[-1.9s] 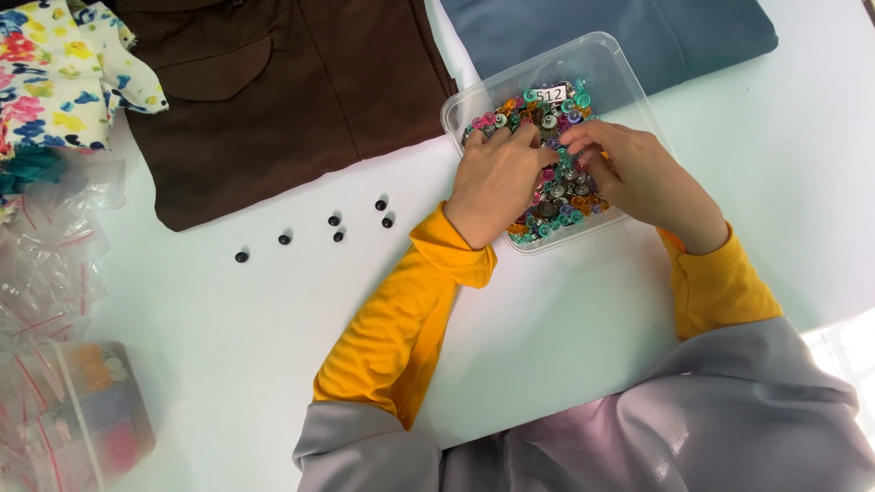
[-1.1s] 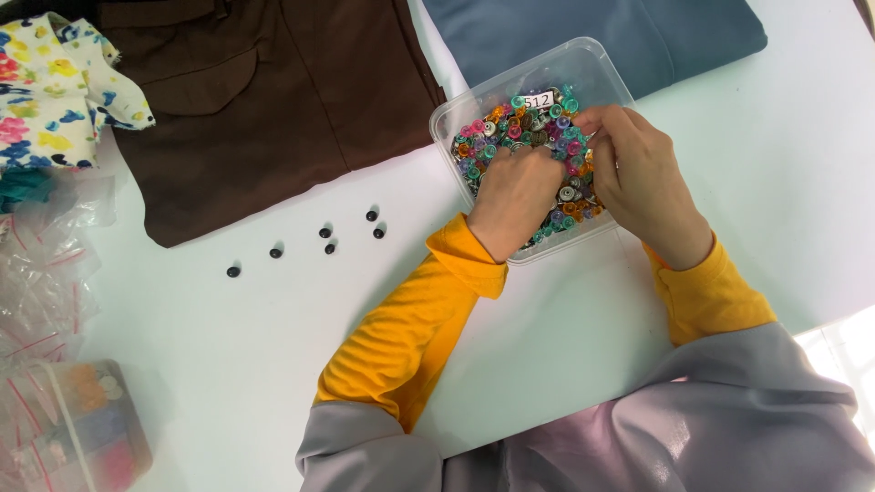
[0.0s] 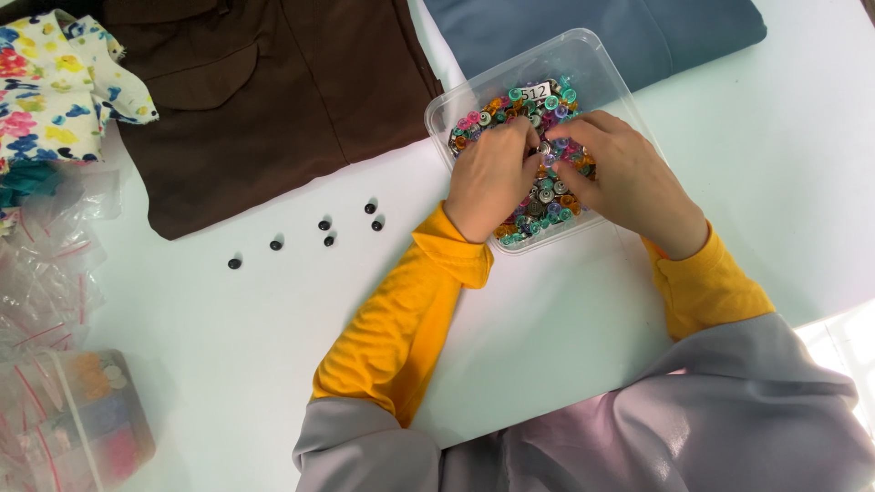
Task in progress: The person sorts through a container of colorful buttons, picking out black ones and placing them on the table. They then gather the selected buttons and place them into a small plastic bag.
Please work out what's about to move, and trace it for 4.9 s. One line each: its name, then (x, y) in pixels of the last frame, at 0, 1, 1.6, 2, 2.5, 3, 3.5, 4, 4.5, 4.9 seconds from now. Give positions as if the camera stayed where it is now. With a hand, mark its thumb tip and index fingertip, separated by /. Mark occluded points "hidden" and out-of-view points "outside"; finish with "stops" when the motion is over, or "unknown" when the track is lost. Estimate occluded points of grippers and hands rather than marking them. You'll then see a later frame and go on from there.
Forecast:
black button: hidden hidden hidden hidden hidden hidden (473, 114) (344, 253) (230, 275) (241, 280)
black button: hidden hidden hidden hidden hidden (527, 135) (522, 132) (516, 129) (283, 274) (287, 270)
left hand: (535, 157)/(533, 146) (487, 133)/(493, 124) (485, 133)/(490, 126) (481, 131)/(487, 124) (480, 129)/(491, 125) (493, 140)/(497, 130) (484, 118)/(480, 102) (334, 253)/(339, 248) (235, 282)/(223, 274) (232, 288)/(232, 280)
right hand: (557, 167)/(554, 137) (542, 167)/(516, 156) (524, 188)/(513, 184) (508, 173)/(506, 165) (514, 179)/(515, 173) (531, 142)/(512, 134) (513, 141)/(522, 169) (509, 139)/(509, 127) (266, 281)/(262, 278) (272, 276)/(272, 275)

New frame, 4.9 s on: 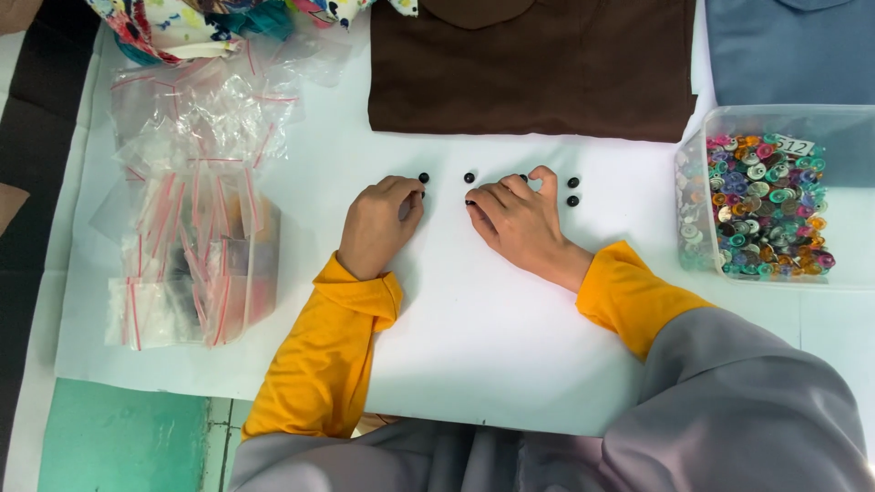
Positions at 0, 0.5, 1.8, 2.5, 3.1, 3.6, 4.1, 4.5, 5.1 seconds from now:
left hand: (414, 198)/(421, 190) (424, 202)/(425, 187) (532, 278)/(531, 268) (736, 203)/(778, 145) (716, 224)/(721, 191) (726, 213)/(790, 141) (714, 224)/(735, 187) (737, 189)/(778, 147) (720, 200)/(759, 160)
right hand: (471, 203)/(471, 201) (478, 201)/(475, 197) (589, 267)/(586, 260) (765, 206)/(794, 144) (752, 235)/(763, 199) (798, 193)/(805, 155) (784, 216)/(775, 216) (826, 198)/(807, 156) (783, 207)/(769, 202)

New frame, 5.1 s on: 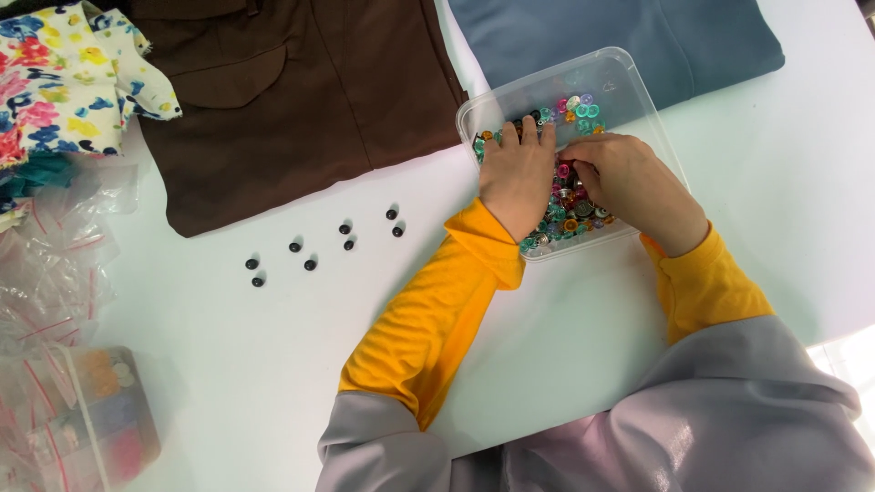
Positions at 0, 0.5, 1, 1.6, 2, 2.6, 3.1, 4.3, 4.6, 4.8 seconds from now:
small clear zip bag: hidden hidden hidden hidden hidden hidden hidden (123, 247) (120, 249) (122, 270)
black button: hidden hidden hidden (463, 178) (224, 318) (189, 321) (192, 310) (174, 314) stops
black button: hidden (585, 147) (596, 123) hidden hidden (189, 304) (197, 290) hidden hidden (176, 297)
left hand: (533, 174)/(547, 126) (528, 130)/(533, 140) (540, 123)/(548, 120) (472, 176)/(479, 158) (242, 315)/(232, 305) (209, 315)/(204, 308) (216, 304)/(205, 294) (151, 251)/(137, 250) (138, 255)/(132, 261) (113, 264)/(111, 271)
right hand: (575, 166)/(565, 164) (582, 154)/(568, 140) (598, 132)/(577, 106) (559, 183)/(557, 193) (375, 343)/(368, 351) (212, 294)/(198, 296) (229, 279)/(198, 273) (163, 266)/(143, 246) (161, 269)/(135, 247) (134, 257)/(114, 253)

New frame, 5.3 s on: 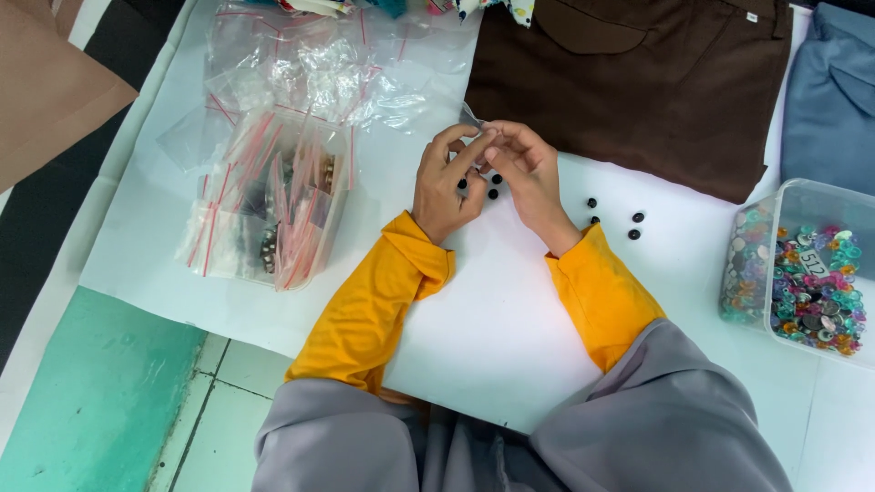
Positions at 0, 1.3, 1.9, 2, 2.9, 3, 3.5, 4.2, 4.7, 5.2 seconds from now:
small clear zip bag: (472, 130) (473, 164) (469, 159) (468, 160) (420, 128) (419, 128) (450, 147) (420, 127) (452, 169) (482, 213)
black button: (492, 194) (492, 194) (492, 194) (492, 194) (492, 194) (492, 194) (492, 194) (492, 194) (510, 187) (506, 209)
black button: (462, 184) (462, 184) (462, 184) (462, 184) (462, 184) (462, 184) (502, 160) hidden hidden hidden
black button: (473, 172) (473, 172) (473, 172) (473, 172) (473, 172) (473, 172) (502, 157) hidden hidden hidden
left hand: (472, 164)/(494, 133) (498, 180)/(485, 136) (492, 172)/(481, 125) (490, 172)/(479, 125) (456, 131)/(414, 95) (455, 131)/(413, 93) (480, 159)/(458, 113) (452, 128)/(415, 91) (446, 146)/(481, 137) (482, 213)/(508, 214)
right hand: (487, 147)/(484, 125) (486, 176)/(502, 159) (502, 169)/(504, 155) (498, 171)/(500, 154) (467, 183)/(469, 163) (464, 185)/(461, 174) (501, 164)/(504, 153) (490, 184)/(488, 159) (514, 194)/(511, 190) (517, 211)/(512, 200)

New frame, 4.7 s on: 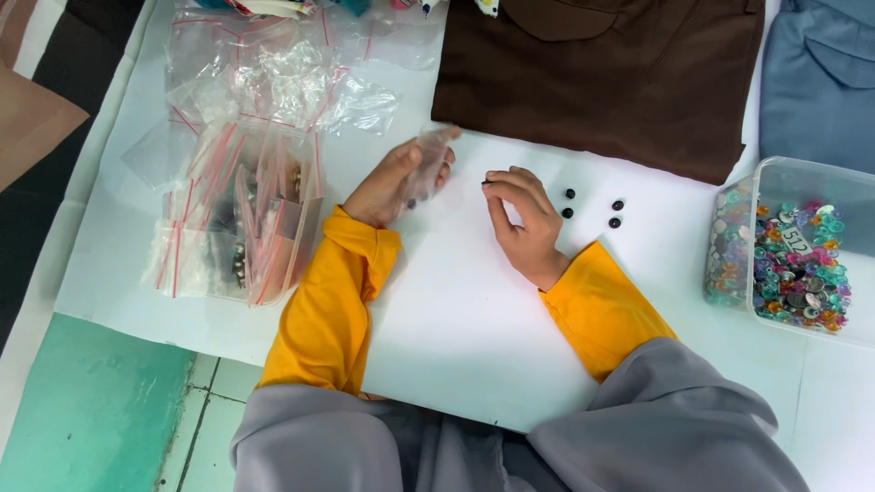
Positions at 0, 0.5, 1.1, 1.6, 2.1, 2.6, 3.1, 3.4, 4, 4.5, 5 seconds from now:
small clear zip bag: (425, 168) (459, 211) (428, 149) (482, 170) (517, 217) (497, 173) (514, 181) (529, 231) (528, 185) (529, 188) (537, 217)
black button: (614, 223) (614, 223) (614, 223) (614, 223) (614, 223) (614, 223) hidden hidden hidden (591, 220) hidden
black button: (485, 183) (485, 206) hidden hidden hidden hidden hidden hidden hidden hidden hidden
black button: (509, 198) (509, 198) (509, 198) (538, 199) (553, 214) hidden hidden hidden hidden hidden hidden
left hand: (415, 146)/(453, 133) (458, 212)/(487, 210) (403, 118)/(457, 117) (472, 148)/(512, 150) (519, 208)/(542, 216) (486, 146)/(526, 137) (513, 151)/(540, 145) (546, 230)/(568, 218) (525, 157)/(552, 146) (528, 157)/(553, 152) (551, 188)/(571, 188)
right hand: (488, 191)/(484, 187) (491, 208)/(485, 197) (498, 212)/(494, 181) (532, 212)/(530, 204) (562, 217)/(548, 191) (561, 215)/(561, 170) (576, 204)/(576, 200) (571, 223)/(575, 214) (590, 205)/(602, 177) (601, 223)/(585, 214) (584, 223)/(581, 215)

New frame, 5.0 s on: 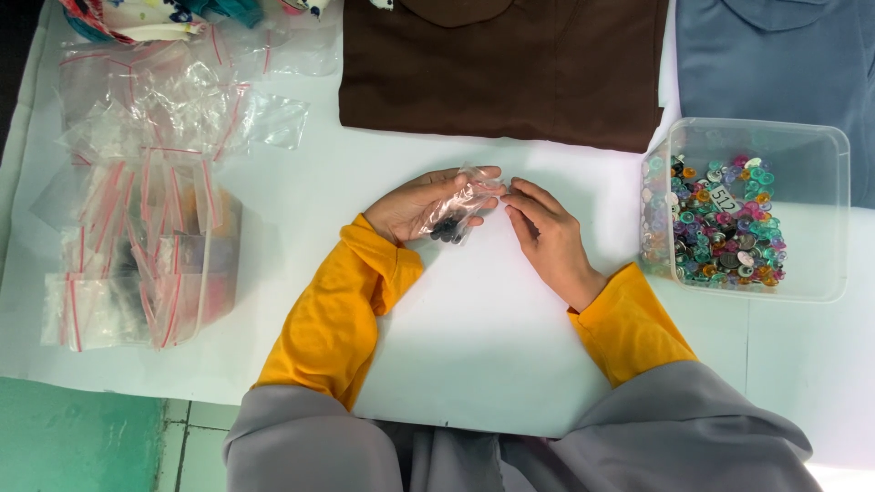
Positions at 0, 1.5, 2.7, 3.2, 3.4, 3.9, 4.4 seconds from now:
small clear zip bag: (462, 208) (487, 197) (528, 171) (513, 170) (513, 165) (516, 173) (510, 181)
left hand: (467, 177)/(495, 173) (461, 170)/(497, 149) (512, 205)/(516, 185) (499, 197)/(501, 189) (497, 195)/(503, 183) (517, 219)/(513, 197) (520, 220)/(516, 194)
right hand: (511, 207)/(506, 200) (500, 223)/(508, 190) (529, 199)/(529, 188) (535, 193)/(528, 183) (536, 195)/(532, 180) (536, 198)/(537, 180) (524, 207)/(530, 185)

